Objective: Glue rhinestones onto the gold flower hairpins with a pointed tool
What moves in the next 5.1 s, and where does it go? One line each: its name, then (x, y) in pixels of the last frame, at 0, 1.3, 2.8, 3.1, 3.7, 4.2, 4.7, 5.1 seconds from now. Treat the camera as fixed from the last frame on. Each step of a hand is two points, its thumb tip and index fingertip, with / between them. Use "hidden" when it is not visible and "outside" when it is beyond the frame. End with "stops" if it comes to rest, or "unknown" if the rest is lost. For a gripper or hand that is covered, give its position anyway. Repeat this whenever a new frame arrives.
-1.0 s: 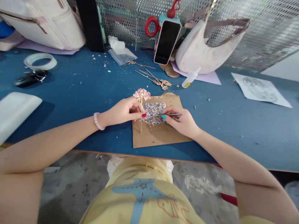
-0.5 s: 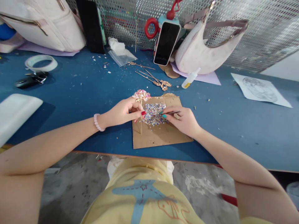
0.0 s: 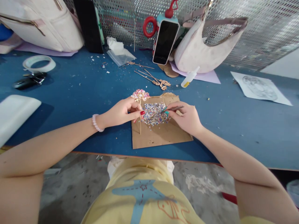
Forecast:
pointed metal tweezers: (171, 110) (173, 117) (157, 121) (157, 122) (157, 122) (157, 122) (171, 116) (170, 116)
left hand: (143, 114)/(140, 117) (142, 116)/(136, 111) (144, 120)/(140, 112) (144, 119)/(142, 112) (144, 120)/(142, 110) (143, 119)/(142, 113) (143, 118)/(142, 112) (144, 118)/(145, 112)
right hand: (168, 110)/(165, 110) (166, 116)/(161, 119) (161, 127)/(156, 128) (163, 126)/(157, 127) (161, 127)/(158, 127) (162, 127)/(157, 127) (165, 118)/(162, 116) (163, 118)/(161, 115)

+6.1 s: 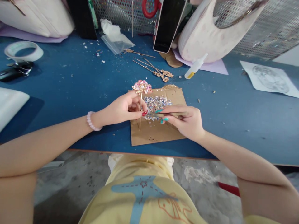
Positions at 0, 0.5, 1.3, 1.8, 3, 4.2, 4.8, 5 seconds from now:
left hand: (143, 114)/(141, 106) (142, 115)/(141, 106) (142, 114)/(142, 105) (143, 115)/(142, 107) (142, 116)/(143, 108) (142, 117)/(146, 101) (142, 116)/(149, 99) (142, 116)/(152, 98)

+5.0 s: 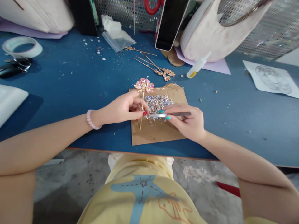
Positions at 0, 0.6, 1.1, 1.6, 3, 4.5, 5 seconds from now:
left hand: (143, 115)/(153, 96) (145, 115)/(155, 98) (144, 115)/(155, 97) (142, 115)/(155, 97) (142, 115)/(156, 97) (143, 116)/(143, 110) (143, 116)/(155, 97)

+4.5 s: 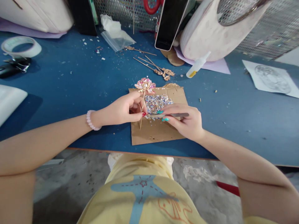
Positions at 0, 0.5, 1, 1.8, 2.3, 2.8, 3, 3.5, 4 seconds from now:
left hand: (143, 116)/(143, 110) (143, 116)/(155, 97) stops

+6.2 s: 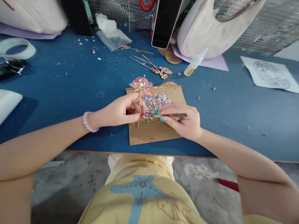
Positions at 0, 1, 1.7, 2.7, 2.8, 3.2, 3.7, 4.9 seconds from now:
pointed metal tweezers: (166, 115) (166, 115) (166, 115) (166, 115) (167, 115) (169, 114) (167, 114) (177, 110)
right hand: (160, 116)/(156, 117) (160, 116)/(156, 117) (159, 117)/(155, 117) (159, 117)/(155, 117) (160, 116)/(156, 117) (162, 116)/(157, 117) (162, 115)/(157, 117) (167, 109)/(159, 109)

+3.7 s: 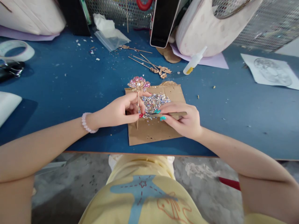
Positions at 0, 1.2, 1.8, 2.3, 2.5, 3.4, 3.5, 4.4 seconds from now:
gold hairpin with pink flower: (139, 90) (139, 91) (139, 91) (135, 89) (133, 88) (140, 115) (140, 115) (141, 119)
pointed metal tweezers: (166, 114) (176, 110) (163, 125) (172, 108) (170, 107) stops
left hand: (140, 116)/(150, 97) (143, 116)/(150, 98) (140, 113)/(150, 101) (139, 104)/(148, 97) (138, 102)/(144, 98) (141, 131)/(143, 138) (140, 130)/(144, 136) (139, 125)/(154, 107)
right hand: (161, 115)/(156, 116) (166, 109)/(158, 109) (165, 131)/(161, 132) (164, 108)/(160, 109) (163, 108)/(159, 109) (162, 110)/(159, 111) stops

